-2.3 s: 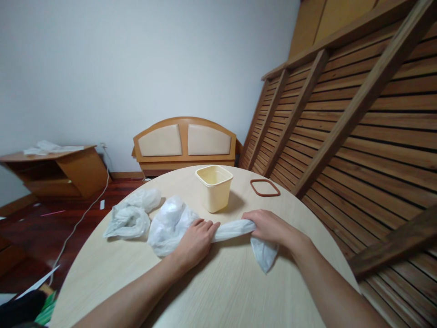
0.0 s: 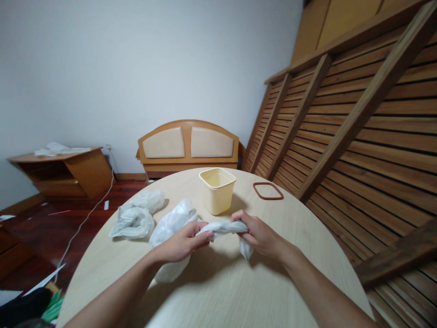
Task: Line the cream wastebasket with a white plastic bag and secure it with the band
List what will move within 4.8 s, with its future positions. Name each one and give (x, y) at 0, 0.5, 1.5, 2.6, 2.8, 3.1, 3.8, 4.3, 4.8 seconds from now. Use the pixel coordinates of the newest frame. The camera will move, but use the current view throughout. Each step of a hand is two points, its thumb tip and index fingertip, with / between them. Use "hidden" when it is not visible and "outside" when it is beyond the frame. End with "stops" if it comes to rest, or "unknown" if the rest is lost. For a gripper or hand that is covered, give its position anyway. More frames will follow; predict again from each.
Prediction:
white plastic bag: (175, 231) (181, 240) (184, 236) stops
left hand: (215, 232)/(209, 245) (203, 215)/(207, 209) (213, 243)/(219, 243) (213, 228)/(216, 232) (209, 225)/(203, 224) (208, 230)/(210, 226) (208, 236)/(213, 229) (209, 235)/(218, 222) (208, 234)/(214, 227)
right hand: (240, 233)/(231, 226) (225, 228)/(220, 228) (222, 240)/(212, 241) (218, 235)/(214, 226) (219, 234)/(216, 232) (217, 237)/(213, 238) (220, 233)/(216, 227) (224, 232)/(216, 226) (224, 231)/(218, 223)

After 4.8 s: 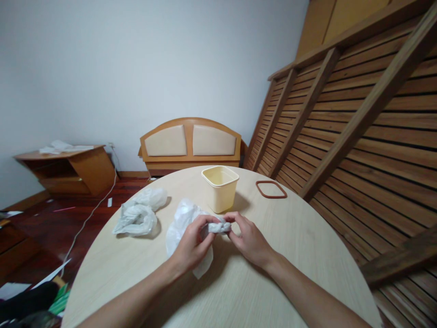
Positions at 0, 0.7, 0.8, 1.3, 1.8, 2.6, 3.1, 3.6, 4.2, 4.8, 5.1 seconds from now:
white plastic bag: (189, 234) (190, 233) (191, 233) (202, 239) (203, 238) (200, 239) (201, 241) (205, 241) (222, 236) (226, 239) (233, 242)
left hand: (212, 232)/(219, 225) (212, 228)/(212, 223) (212, 228)/(212, 229) (215, 236)/(219, 227) (218, 237)/(222, 226) (220, 231)/(216, 226) (217, 231)/(220, 224) (217, 229)/(218, 221) (214, 235)/(212, 213) (221, 261)/(223, 221) (222, 250)/(222, 219)
right hand: (229, 230)/(222, 222) (226, 232)/(220, 233) (224, 232)/(220, 235) (222, 224)/(220, 231) (221, 230)/(224, 216) (223, 227)/(219, 226) (221, 228)/(220, 229) (221, 238)/(217, 218) (231, 261)/(221, 212) (229, 261)/(217, 218) (229, 271)/(217, 219)

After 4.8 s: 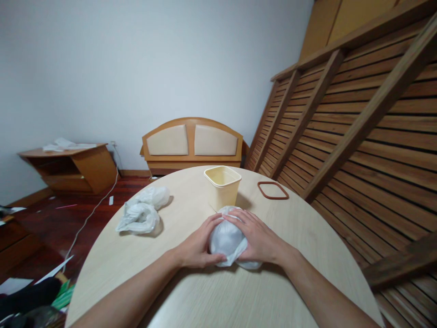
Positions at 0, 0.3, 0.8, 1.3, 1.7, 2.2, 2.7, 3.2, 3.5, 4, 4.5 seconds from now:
white plastic bag: (231, 239) (239, 242) (252, 230) (289, 211) (292, 211) stops
white plastic bag: (142, 213) (142, 213) (142, 213) (142, 213) (142, 213) (142, 213) (153, 211) (196, 236) (212, 249) (215, 247) (217, 224)
left hand: (226, 260)/(228, 220) (226, 249)/(226, 219) (219, 236)/(217, 217) (220, 240)/(221, 227) (219, 242)/(221, 226) (193, 215)/(195, 206) (164, 198)/(161, 196) (195, 212)/(197, 205) (206, 233)/(212, 224) (207, 226)/(209, 228) (195, 201)/(194, 206)
right hand: (233, 260)/(221, 218) (233, 270)/(221, 219) (244, 235)/(241, 208) (273, 209)/(286, 196) (275, 206)/(291, 194) (242, 220)/(243, 206) (241, 222)/(242, 211) (241, 222)/(240, 218) (227, 245)/(234, 241) (233, 222)/(229, 221) (248, 208)/(244, 207)

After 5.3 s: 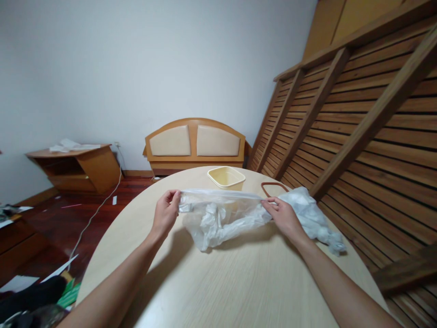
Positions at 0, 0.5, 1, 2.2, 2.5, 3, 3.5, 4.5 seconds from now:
white plastic bag: (221, 220) (230, 219) (229, 216) (228, 224) (239, 233) (243, 254) (242, 257) (236, 262)
left hand: (181, 191)/(182, 194) (211, 223)/(212, 214) (187, 201)/(192, 198) (192, 213)/(199, 215) (208, 237)/(217, 240) (224, 266)/(237, 261) (214, 231)/(216, 227) (207, 216)/(203, 212)
right hand: (260, 200)/(263, 204) (265, 199)/(267, 198) (278, 197)/(278, 198) (258, 216)/(259, 219) (257, 212)/(254, 200) (260, 207)/(253, 195) (269, 213)/(258, 205) (260, 217)/(253, 209)

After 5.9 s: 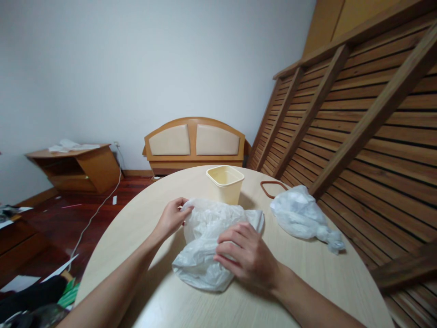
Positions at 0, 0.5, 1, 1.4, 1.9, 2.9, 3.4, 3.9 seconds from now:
white plastic bag: (213, 244) (221, 241) (225, 226) (229, 232) (227, 239) (237, 238) (240, 237) (250, 237)
left hand: (196, 207)/(192, 208) (198, 208)/(196, 209) (182, 201)/(180, 195) (185, 201)/(186, 194) (202, 237)/(206, 229) (208, 239)/(206, 232) (197, 236)/(200, 233) (208, 257)/(199, 251)
right hand: (217, 255)/(219, 252) (213, 256)/(209, 257) (272, 202)/(266, 201) (272, 203)/(263, 203) (246, 233)/(239, 228) (238, 261)/(229, 211) (235, 258)/(229, 215) (244, 256)/(244, 214)

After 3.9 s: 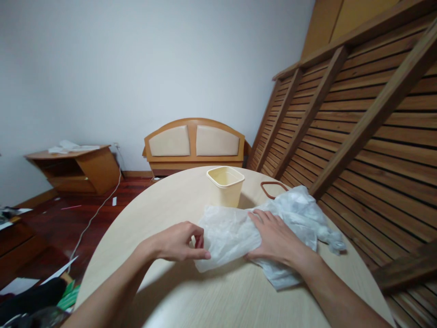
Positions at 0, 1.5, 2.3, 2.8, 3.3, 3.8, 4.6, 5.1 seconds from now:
white plastic bag: (251, 239) (248, 216) (263, 165) (265, 181) (266, 219) (274, 232) (282, 234) (261, 208)
cream wastebasket: (226, 188) (226, 188) (223, 188) (230, 189) (239, 194) (246, 198) (249, 212) (249, 212)
left hand: (209, 259)/(200, 253) (205, 226)/(207, 201) (222, 192)/(218, 179) (228, 200)/(227, 195) (235, 214)/(240, 210) (235, 219)/(239, 213) (247, 215)/(254, 210) (232, 178)/(225, 188)
right hand: (245, 258)/(244, 215) (268, 221)/(253, 207) (272, 152)/(263, 143) (273, 169)/(263, 160) (261, 198)/(250, 191) (248, 198)/(245, 186) (249, 190)/(243, 191) (287, 204)/(293, 204)

